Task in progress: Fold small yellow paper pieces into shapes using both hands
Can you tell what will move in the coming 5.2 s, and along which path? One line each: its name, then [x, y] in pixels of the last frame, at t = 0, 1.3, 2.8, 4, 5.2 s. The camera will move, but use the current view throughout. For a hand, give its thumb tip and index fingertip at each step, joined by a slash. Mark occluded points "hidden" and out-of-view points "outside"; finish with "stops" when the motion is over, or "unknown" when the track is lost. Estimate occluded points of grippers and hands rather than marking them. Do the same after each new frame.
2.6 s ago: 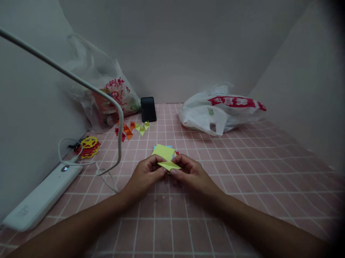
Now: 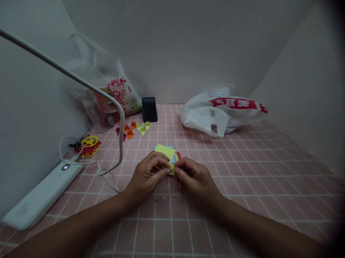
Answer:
left hand: [170, 168]/[171, 170] [171, 172]/[168, 174] [169, 167]/[165, 162] [168, 166]/[166, 168] [171, 170]/[172, 172]

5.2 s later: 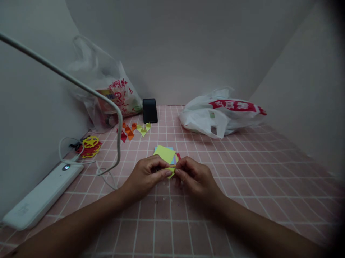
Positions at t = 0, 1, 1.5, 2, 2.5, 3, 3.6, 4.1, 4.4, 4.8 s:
small folded yellow paper: [172, 171] [172, 172] [172, 172] [172, 170] [173, 169] [173, 170] [172, 171] [171, 171] [169, 174] [166, 168]
left hand: [171, 171]/[172, 173] [170, 171]/[170, 176] [170, 172]/[170, 176] [169, 169]/[167, 174] [171, 171]/[169, 170] [169, 171]/[166, 173] [170, 172]/[166, 175] [169, 170]/[164, 172] [170, 172]/[165, 169] [168, 169]/[160, 165]
right hand: [175, 170]/[177, 176] [175, 171]/[177, 174] [172, 173]/[174, 177] [176, 169]/[179, 179] [177, 167]/[179, 179] [176, 169]/[179, 181] [175, 172]/[177, 179] [178, 168]/[181, 181] [173, 171]/[174, 176] [179, 161]/[181, 170]

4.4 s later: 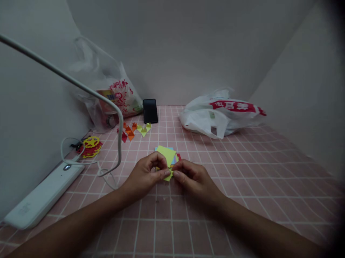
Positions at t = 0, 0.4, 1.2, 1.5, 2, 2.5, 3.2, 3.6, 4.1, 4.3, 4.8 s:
left hand: [171, 172]/[166, 169] [168, 168]/[160, 165] [171, 171]/[169, 174] [171, 172]/[170, 168] [168, 168]/[169, 169] [168, 168]/[168, 171] [167, 172]/[166, 176] [169, 170]/[171, 170] [168, 170]/[170, 168] [168, 170]/[171, 167] [169, 170]/[170, 171]
right hand: [174, 171]/[175, 176] [179, 161]/[182, 170] [178, 167]/[179, 174] [177, 169]/[179, 175] [179, 168]/[180, 174] [177, 168]/[179, 174] [175, 170]/[177, 175] [178, 169]/[180, 175] [178, 165]/[181, 172] [178, 165]/[181, 170] [175, 165]/[179, 171]

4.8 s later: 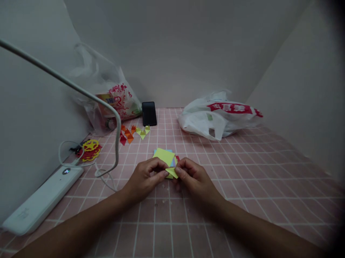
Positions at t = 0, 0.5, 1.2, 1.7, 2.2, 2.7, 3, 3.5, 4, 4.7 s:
small folded yellow paper: [172, 172] [170, 175] [172, 179] [170, 179] [171, 179] [171, 177] [174, 170] [172, 178] [170, 175] [172, 176]
left hand: [167, 172]/[168, 173] [168, 174]/[166, 175] [169, 176]/[171, 179] [166, 175]/[165, 180] [170, 177]/[165, 182] [168, 170]/[164, 176] [171, 174]/[172, 162] [171, 177]/[172, 175] [171, 177]/[170, 172] [170, 174]/[169, 175]
right hand: [174, 168]/[178, 173] [172, 175]/[175, 181] [172, 176]/[177, 185] [172, 176]/[178, 184] [171, 175]/[175, 184] [172, 176]/[176, 182] [175, 166]/[173, 172] [170, 172]/[172, 180] [173, 175]/[176, 180] [173, 171]/[177, 176]

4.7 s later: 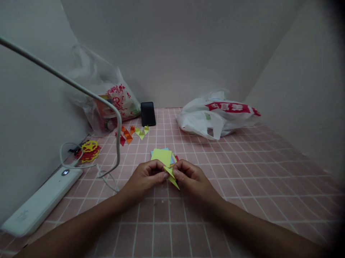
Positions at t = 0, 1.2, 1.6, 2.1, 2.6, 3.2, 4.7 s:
right hand: [171, 171]/[176, 175] [170, 176]/[172, 179] [172, 176]/[172, 177] [171, 176]/[170, 180] [173, 177]/[173, 182] [174, 177]/[174, 181] [171, 173]/[174, 177]

